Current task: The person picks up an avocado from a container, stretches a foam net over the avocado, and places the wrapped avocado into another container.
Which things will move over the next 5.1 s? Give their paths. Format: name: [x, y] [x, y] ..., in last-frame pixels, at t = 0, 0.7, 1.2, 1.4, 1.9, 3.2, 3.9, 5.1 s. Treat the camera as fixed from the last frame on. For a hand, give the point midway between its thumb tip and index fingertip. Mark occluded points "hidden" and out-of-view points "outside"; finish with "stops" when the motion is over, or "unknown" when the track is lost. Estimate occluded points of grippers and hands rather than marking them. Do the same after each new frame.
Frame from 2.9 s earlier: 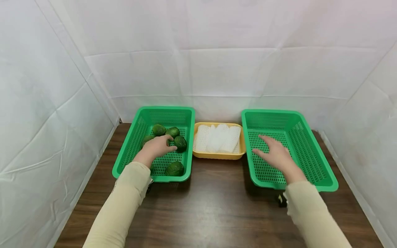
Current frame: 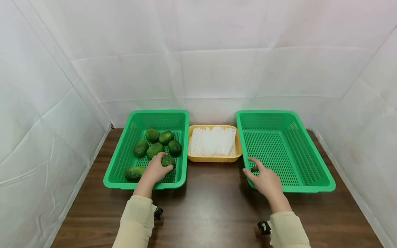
dark green avocado: [167, 162] [167, 155] [171, 155] [173, 154] [185, 152] [213, 166] [214, 170] [217, 173]
left hand: [173, 158] [171, 150] [177, 150] [178, 150] [191, 148] [217, 162] [218, 167] [220, 170]
right hand: [245, 161] [245, 161] [245, 161] [245, 161] [245, 160] [242, 152] stops

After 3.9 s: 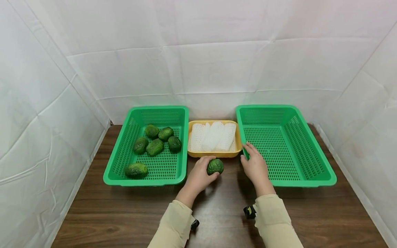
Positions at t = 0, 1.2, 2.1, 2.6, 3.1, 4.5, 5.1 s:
left hand: [218, 163] [220, 167] [219, 166] [220, 164] [192, 152] [188, 151] [186, 146]
right hand: [242, 148] [242, 148] [242, 148] [242, 147] [242, 148] [220, 134] [231, 127]

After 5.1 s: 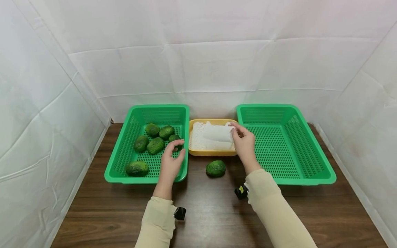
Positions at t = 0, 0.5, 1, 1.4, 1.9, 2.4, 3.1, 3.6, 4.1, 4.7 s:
dark green avocado: [216, 168] [216, 168] [216, 168] [216, 168] [216, 168] [216, 168] [215, 167] [216, 156] [228, 129] [226, 134]
white foam net sleeve: [219, 134] [211, 147] [203, 148] [202, 150] [204, 147] [200, 142] [201, 143] [203, 144] [205, 147] [207, 148]
left hand: [187, 144] [205, 148] [199, 147] [192, 144] [201, 145] [200, 145] [200, 147] [202, 148] [204, 149] [204, 150]
right hand: [232, 126] [220, 131] [216, 136] [216, 144] [215, 144] [216, 146] [218, 164] [217, 152] [236, 126] [232, 127]

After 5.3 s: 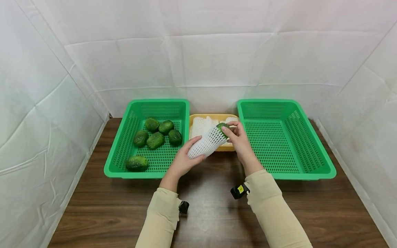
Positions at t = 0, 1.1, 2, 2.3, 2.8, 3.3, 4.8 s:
dark green avocado: [220, 132] [208, 134] [202, 139] [201, 140] [198, 143] [197, 143] [200, 138]
white foam net sleeve: [207, 143] [202, 145] [198, 146] [198, 146] [197, 146] [196, 146] [200, 138]
left hand: [205, 145] [205, 144] [202, 142] [202, 141] [199, 140] [199, 140] [197, 138]
right hand: [226, 126] [215, 129] [208, 133] [207, 134] [205, 139] [203, 139] [209, 134]

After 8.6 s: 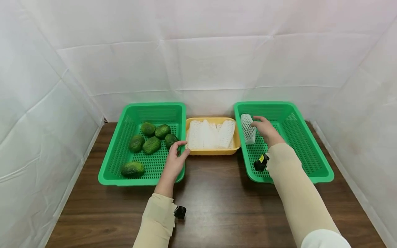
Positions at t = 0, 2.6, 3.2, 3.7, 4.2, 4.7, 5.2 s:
elongated green avocado: [133, 169] hidden hidden [142, 159] [145, 148] [154, 137] [172, 128]
right hand: [252, 120] [241, 135] stops

